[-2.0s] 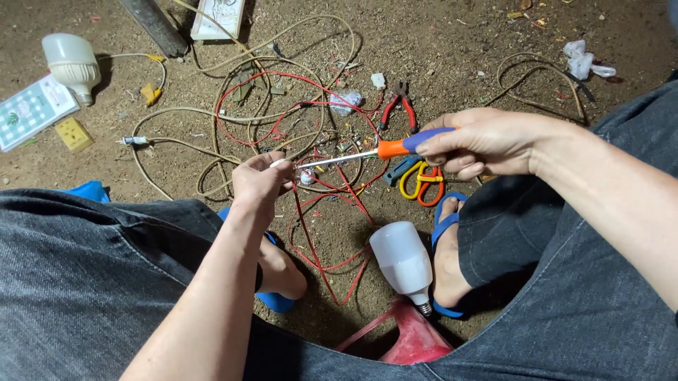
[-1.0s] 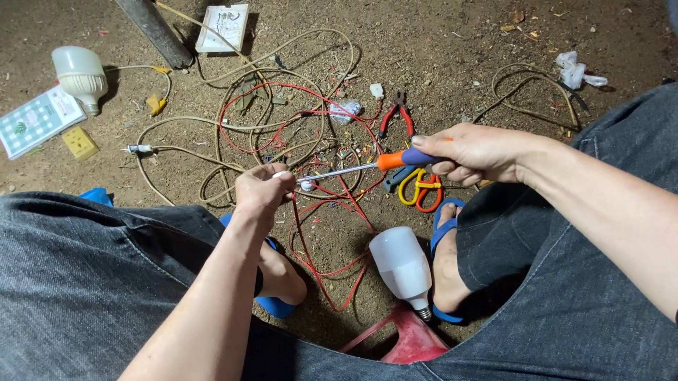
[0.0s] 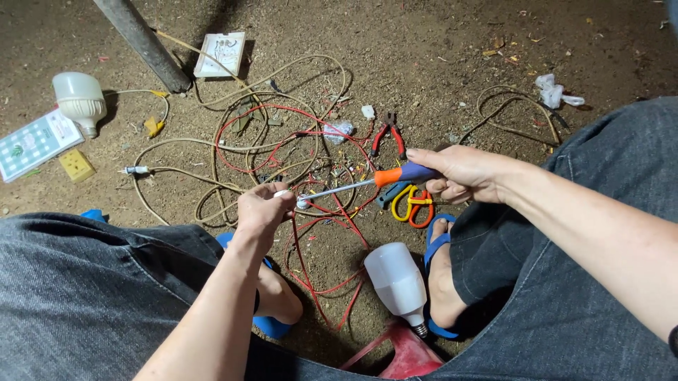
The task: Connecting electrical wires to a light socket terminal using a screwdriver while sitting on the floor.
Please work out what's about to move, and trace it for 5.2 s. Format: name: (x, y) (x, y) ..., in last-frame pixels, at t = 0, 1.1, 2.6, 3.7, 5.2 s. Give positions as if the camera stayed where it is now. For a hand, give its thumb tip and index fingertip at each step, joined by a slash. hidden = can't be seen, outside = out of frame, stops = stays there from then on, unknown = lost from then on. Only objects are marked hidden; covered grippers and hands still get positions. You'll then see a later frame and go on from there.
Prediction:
orange and blue screwdriver: (378, 179) (382, 183) (380, 181) (381, 174) (374, 147)
white light socket: (283, 196) (284, 195) (285, 194) (288, 192) (291, 181)
red electrical wire: (303, 266) (305, 264) (306, 265) (310, 265) (325, 255)
left hand: (293, 198)/(286, 189) (295, 196)/(289, 187) (296, 196)/(290, 189) (298, 192)/(293, 184) (288, 180)/(289, 166)
right hand: (409, 149)/(416, 174) (418, 160)/(425, 180) (409, 162)/(421, 175) (407, 161)/(418, 169) (412, 125)/(421, 136)

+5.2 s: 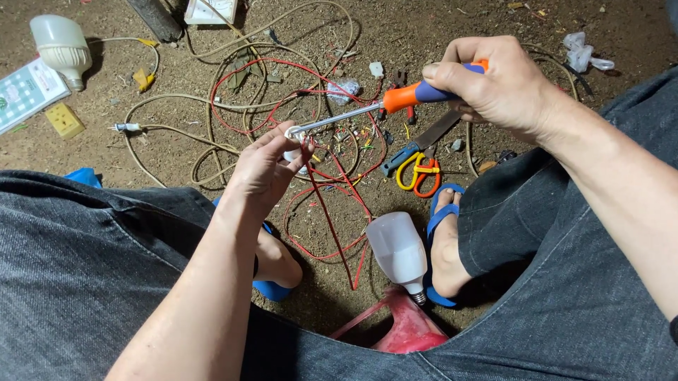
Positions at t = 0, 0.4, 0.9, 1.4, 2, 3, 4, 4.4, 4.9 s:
orange and blue screwdriver: (388, 103) (386, 107) (381, 125) (382, 148) (380, 158) (379, 169) (379, 169) (377, 171) (383, 176)
white light socket: (293, 141) (294, 145) (292, 156) (288, 170) (285, 170) (287, 173) (284, 174) (284, 175) (292, 180)
red electrical wire: (328, 220) (323, 223) (321, 231) (310, 241) stops
left hand: (290, 140)/(292, 124) (290, 138)/(292, 128) (292, 151)/(294, 146) (303, 176)/(295, 164) (296, 176)/(291, 163) (294, 170)/(291, 166) (294, 172)/(290, 165) (294, 172)/(292, 165) (299, 178)/(295, 173)
right hand: (433, 76)/(442, 90) (431, 85)/(442, 97) (418, 107)/(429, 116) (408, 123)/(419, 140) (403, 139)/(414, 159) (401, 159)/(412, 176) (400, 165)/(407, 171) (394, 156)/(410, 178) (402, 163)/(409, 179)

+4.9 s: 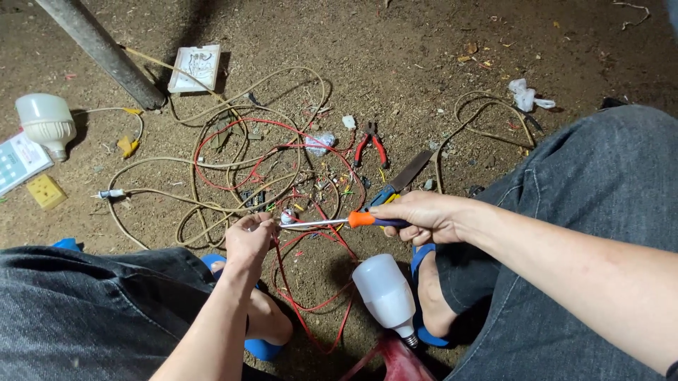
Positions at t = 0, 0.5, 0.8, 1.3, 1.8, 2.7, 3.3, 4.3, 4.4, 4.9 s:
orange and blue screwdriver: (353, 219) (353, 222) (353, 223) (351, 227) (352, 227) (348, 222) (343, 225) (339, 222) (338, 221) (340, 229)
left hand: (275, 224)/(272, 218) (274, 225)/(271, 220) (274, 226)/(272, 221) (273, 227)/(269, 223) (275, 233)/(277, 231) (269, 226)/(269, 225) stops
right hand: (368, 207)/(378, 220) (372, 220)/(380, 222) (370, 213)/(379, 224) (368, 214)/(377, 236) (372, 231)/(384, 230) (369, 226)/(377, 224) (359, 226)/(370, 227) (360, 225)/(363, 221) (360, 221)/(364, 217) (355, 220)/(366, 233)

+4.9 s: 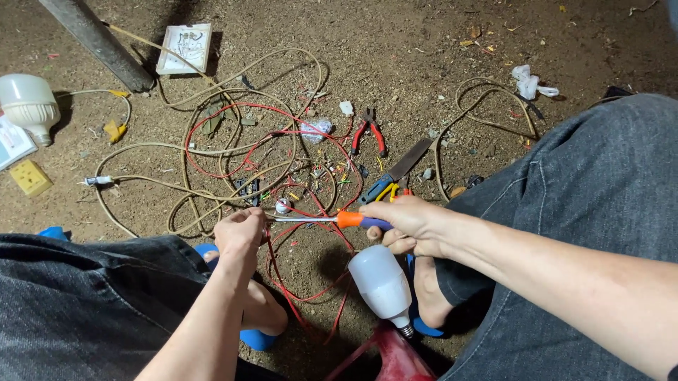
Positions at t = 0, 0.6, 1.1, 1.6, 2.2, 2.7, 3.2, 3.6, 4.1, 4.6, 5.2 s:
orange and blue screwdriver: (341, 219) (334, 215) (338, 216) (347, 224) (342, 204) (332, 178) (322, 196) (316, 203) (313, 214) (314, 213) (315, 219)
white light socket: (262, 225) (262, 231) (262, 230) hidden hidden (246, 200) (242, 202) (239, 204) (243, 210) stops
red electrical wire: (280, 278) (287, 279) (281, 279) (279, 283) (286, 272) (299, 263) (288, 268) (288, 269) (288, 273) (285, 274) (276, 278)
left hand: (262, 217)/(264, 216) (261, 218)/(259, 223) (263, 219)/(261, 222) (269, 225)/(270, 223) (265, 209)/(266, 211) (234, 190)/(240, 182) (229, 191)/(234, 196) (221, 193)/(233, 202) (226, 199)/(239, 207) (225, 202)/(238, 211) (228, 201)/(226, 213)
right hand: (356, 211)/(368, 224) (356, 220)/(356, 208) (359, 217)/(359, 214) (365, 216)/(372, 231) (363, 190)/(368, 204) (351, 171)/(361, 180) (346, 190)/(348, 197) (341, 196)/(341, 197) (336, 210)/(335, 207) (338, 210)/(335, 207) (336, 223)/(334, 217)

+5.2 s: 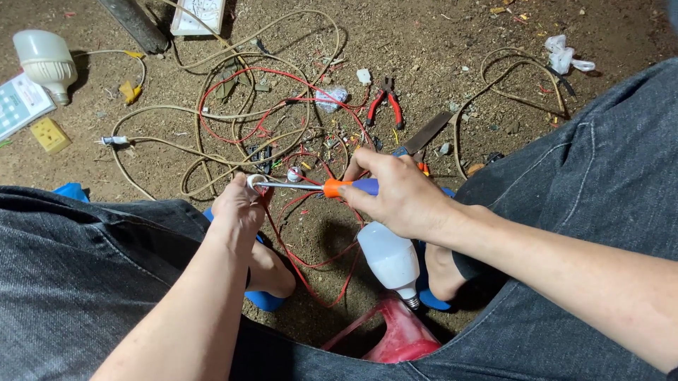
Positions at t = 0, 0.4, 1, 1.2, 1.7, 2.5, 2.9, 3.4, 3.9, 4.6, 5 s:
orange and blue screwdriver: (327, 187) (330, 196) (329, 203) (327, 197) (330, 191) (329, 191) (330, 191) (330, 191) stops
left hand: (241, 171)/(239, 183) (239, 170)/(237, 179) (237, 165)/(232, 168) (242, 169)/(237, 173) (249, 181)/(249, 183) (251, 181)/(250, 180) (249, 183)/(246, 179) (250, 182)/(243, 177) (237, 165)/(237, 176) (240, 165)/(242, 172) (241, 174)/(242, 182)
right hand: (348, 192)/(347, 186) (344, 203)/(351, 204) (348, 192)/(360, 208) (345, 190)/(347, 215) (350, 200)/(346, 193) (353, 201)/(347, 194) (353, 201)/(348, 194) (353, 201)/(348, 192) (353, 194)/(349, 205) (356, 191)/(356, 204) (353, 180)/(357, 201)

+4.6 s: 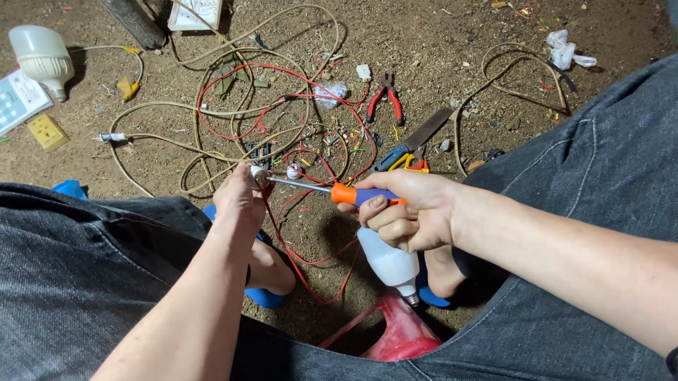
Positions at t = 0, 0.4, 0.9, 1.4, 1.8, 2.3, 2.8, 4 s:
orange and blue screwdriver: (336, 193) (337, 188) (330, 200) (335, 198) (335, 189) (328, 203) (333, 202) (347, 153)
white light socket: (257, 175) (258, 182) (257, 185) (259, 184) (261, 187) (259, 187) (259, 191) (283, 149)
red electrical wire: (282, 242) (286, 246) (283, 247) (284, 246) (288, 249) (282, 250) (286, 253) (336, 189)
left hand: (241, 162)/(243, 169) (242, 171)/(243, 178) (241, 172)/(240, 181) (243, 169)/(243, 174) (252, 173)/(249, 180) (242, 174)/(241, 179) (245, 178)/(245, 181) (269, 142)/(283, 140)
right hand: (358, 187)/(357, 201) (354, 177)/(358, 198) (350, 208)/(356, 206) (366, 194)/(377, 208) (354, 174)/(358, 179) (347, 202)/(348, 211) (360, 197)/(375, 202) (341, 198)/(347, 190)

